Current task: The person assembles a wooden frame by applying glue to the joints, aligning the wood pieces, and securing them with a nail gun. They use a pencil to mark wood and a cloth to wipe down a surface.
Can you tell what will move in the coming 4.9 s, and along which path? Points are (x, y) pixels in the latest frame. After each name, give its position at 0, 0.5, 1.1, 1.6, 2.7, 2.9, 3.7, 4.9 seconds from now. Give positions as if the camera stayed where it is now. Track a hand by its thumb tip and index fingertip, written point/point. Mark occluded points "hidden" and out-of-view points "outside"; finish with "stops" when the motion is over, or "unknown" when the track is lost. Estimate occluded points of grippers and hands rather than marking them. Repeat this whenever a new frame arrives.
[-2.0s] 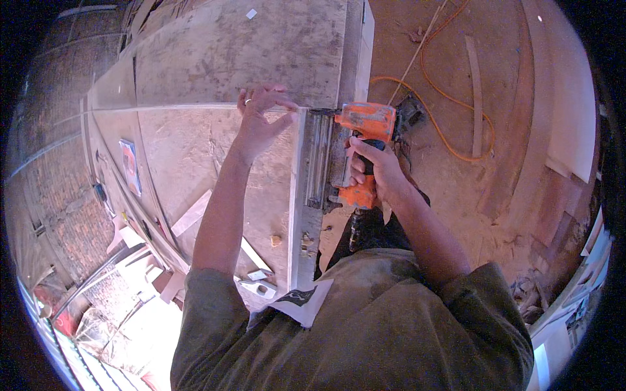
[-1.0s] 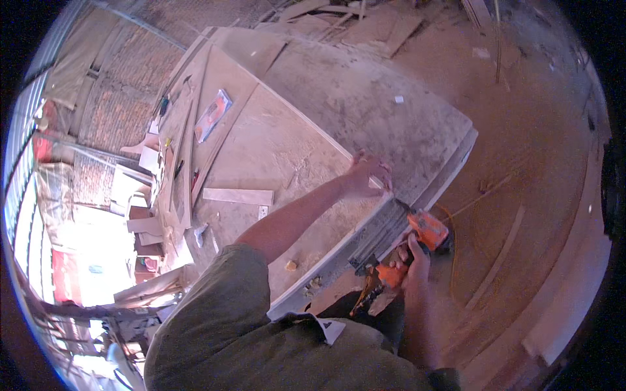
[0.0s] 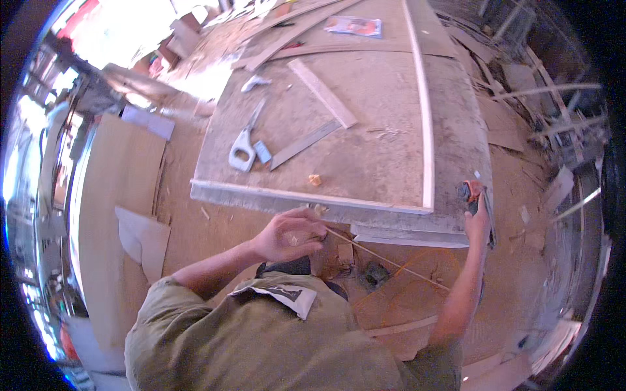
orange nail gun: (473, 198) (459, 188) (463, 201) stops
left hand: (318, 247)/(322, 233) (243, 254)/(236, 252) (194, 137)/(192, 127) (179, 280)/(179, 283) (159, 223)/(161, 225) (162, 194)/(163, 196) (164, 105)/(165, 107) (234, 15)/(233, 17)
right hand: (468, 216)/(483, 191) (459, 205)/(470, 190) (337, 282)/(344, 278) (311, 276)/(316, 275) (210, 198)/(216, 201) (229, 179)/(235, 180) (219, 80)/(223, 80) (264, 26)/(265, 29)

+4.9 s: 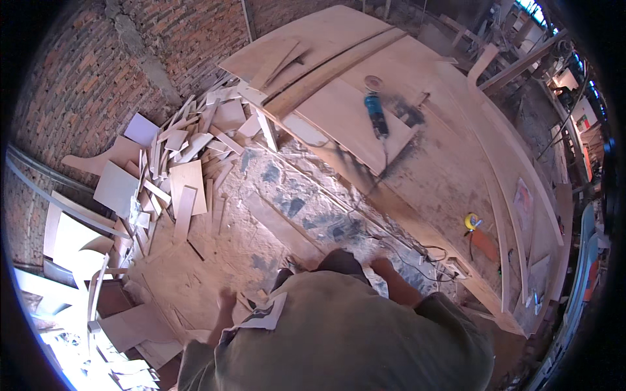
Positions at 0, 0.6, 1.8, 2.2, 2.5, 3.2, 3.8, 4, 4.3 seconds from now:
short reddish plywood piece: (274, 64) (274, 64) (314, 41) (434, 192) (480, 278) (478, 378) (487, 377) (485, 381) (505, 361)
small dark pencil: hidden hidden hidden hidden hidden (514, 292) (522, 279) hidden hidden
left hand: (236, 289)/(229, 288) (244, 94)/(234, 89) (312, 69)/(306, 65) (436, 208)/(438, 209) (476, 290)/(468, 295) (498, 335)/(497, 332) (520, 280)/(516, 277) (508, 287)/(504, 284) (505, 286)/(501, 283)
right hand: (367, 266)/(373, 265) (350, 230)/(349, 233) (313, 291)/(317, 294) (401, 317)/(406, 316) (447, 331)/(453, 332) (467, 379)/(474, 385) (479, 380)/(482, 386) (479, 380)/(478, 387) (498, 367)/(502, 368)

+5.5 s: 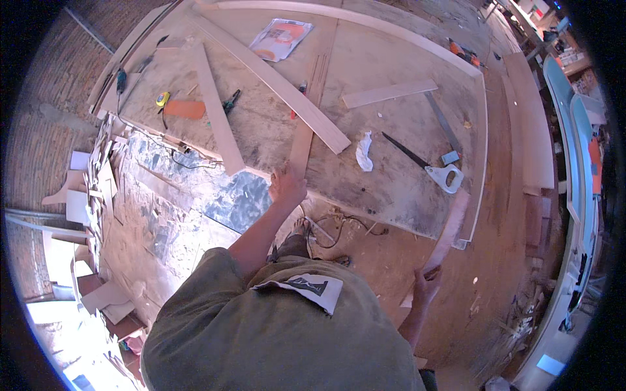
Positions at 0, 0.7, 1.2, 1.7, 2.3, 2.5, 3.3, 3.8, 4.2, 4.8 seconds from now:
short reddish plywood piece: (440, 249) (435, 266) (438, 294) (501, 219) (468, 201) (470, 197) (444, 200) (452, 221) (479, 244) (503, 272)
long wooden rail with end piece: (277, 83) (277, 83) (277, 83) (277, 83) (277, 83) (258, 69) (236, 67) (256, 78) (294, 85) (359, 103)
long thin brown plywood strip: (313, 98) (292, 124) stops
short pale plywood piece: (390, 93) (390, 93) (400, 91) (415, 178) (397, 191) stops
left hand: (304, 182)/(287, 162) (337, 107)/(333, 93) (357, 103)/(359, 95) (362, 173)/(375, 163) (316, 116)/(280, 106) (319, 115)/(281, 107) (290, 103)/(267, 107) (301, 104)/(298, 103) (354, 112)/(348, 110) (420, 125)/(413, 122)
right hand: (414, 269)/(434, 262) (400, 280)/(426, 283) (409, 302)/(428, 307) (475, 244)/(491, 241) (445, 236)/(466, 225) (440, 237)/(464, 229) (417, 242)/(444, 227) (428, 257)/(450, 244) (458, 278)/(477, 265) (481, 301)/(495, 291)

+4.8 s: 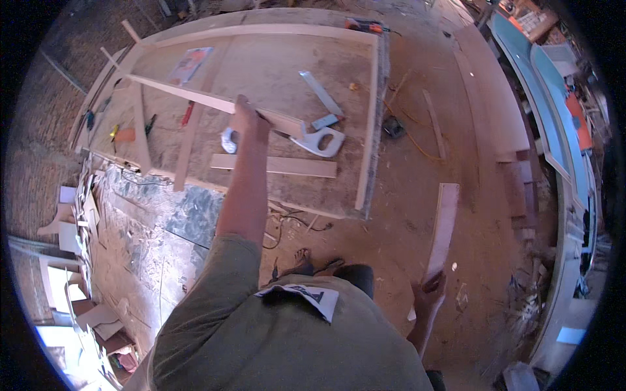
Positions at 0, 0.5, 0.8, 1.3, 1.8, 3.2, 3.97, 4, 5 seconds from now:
short reddish plywood piece: (440, 244) (489, 211) (484, 141) (409, 76) (348, 69) (372, 73) stops
long wooden rail with end piece: (196, 96) (209, 82) (210, 74) (225, 65) (244, 75) (238, 77) (251, 84) (250, 85) (229, 69)
left hand: (245, 94)/(250, 95) (269, 72)/(266, 75) (270, 65)/(266, 70) (288, 52)/(284, 59) (288, 53)/(286, 61) (284, 66)/(286, 74) (298, 75)/(293, 80) (299, 74)/(293, 79) (309, 64)/(304, 72)
right hand: (413, 285)/(435, 272) (481, 239)/(486, 230) (494, 167)/(495, 158) (431, 73)/(426, 67) (358, 57)/(351, 58) (376, 63)/(371, 60) (338, 76)/(319, 66) (334, 78)/(314, 67) (342, 72)/(332, 68)

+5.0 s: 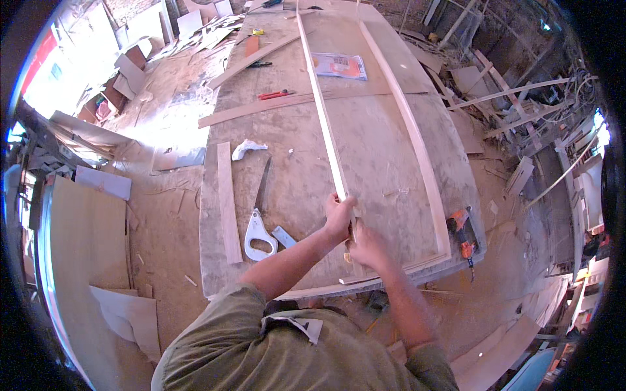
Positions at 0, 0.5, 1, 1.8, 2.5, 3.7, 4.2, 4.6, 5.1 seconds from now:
long wooden rail with end piece: (322, 112) (326, 118) (309, 98) (311, 104) (319, 117) (325, 203) (322, 191) (322, 203) (325, 213)
medium-length pale plywood strip: (252, 60) (252, 60) (252, 60) (243, 66) (212, 94) (234, 163) stops
metal try square with blue handle: (286, 238) (286, 238) (286, 238) (286, 238) (286, 238) (286, 238) (308, 232) (294, 217) (296, 220)
left hand: (354, 197)/(347, 195) (299, 173)/(294, 180) (203, 105)/(200, 105) (217, 87)/(214, 85) (184, 144)/(181, 141) (310, 271)/(305, 254) (289, 255)/(294, 237) (289, 256)/(285, 243) (328, 298)/(331, 274)
right hand: (349, 241)/(355, 226) (364, 237)/(370, 220) (373, 247)/(385, 228) (355, 259)/(367, 246) (367, 238)/(374, 225) (332, 246)/(339, 238) (333, 245)/(340, 237) (329, 245)/(337, 233) (333, 251)/(340, 238)

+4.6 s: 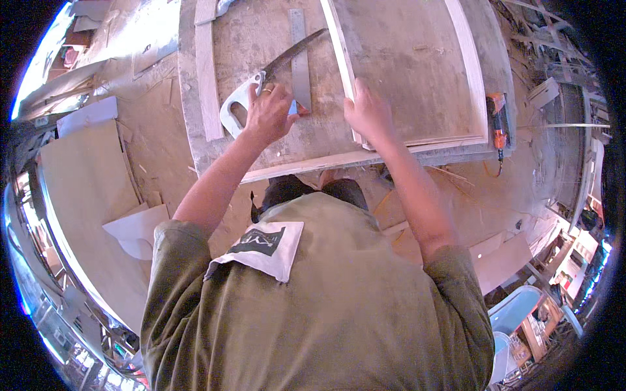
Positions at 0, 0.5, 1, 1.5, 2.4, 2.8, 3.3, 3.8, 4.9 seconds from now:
long wooden rail with end piece: (338, 44) (344, 57) (348, 59) (351, 67) (348, 51) (352, 57) (352, 57) (346, 56) (340, 54)
small dark pencil: hidden hidden hidden (353, 160) (347, 156) (349, 155) (346, 155) (347, 156) (340, 158)
left hand: (297, 117)/(291, 100) (349, 169)/(352, 137) (347, 166)/(362, 149) (348, 172)/(365, 157) (353, 176)/(363, 154) (353, 172)/(365, 154) (349, 172)/(362, 154) (354, 173)/(362, 154) (338, 167)/(356, 155)
right hand: (348, 100)/(357, 86) (353, 108)/(361, 93) (354, 112)/(362, 99) (356, 114)/(363, 96) (354, 120)/(356, 100) (385, 159)/(382, 141) (375, 149)/(376, 136) (356, 137)/(370, 134) (493, 131)/(503, 131)

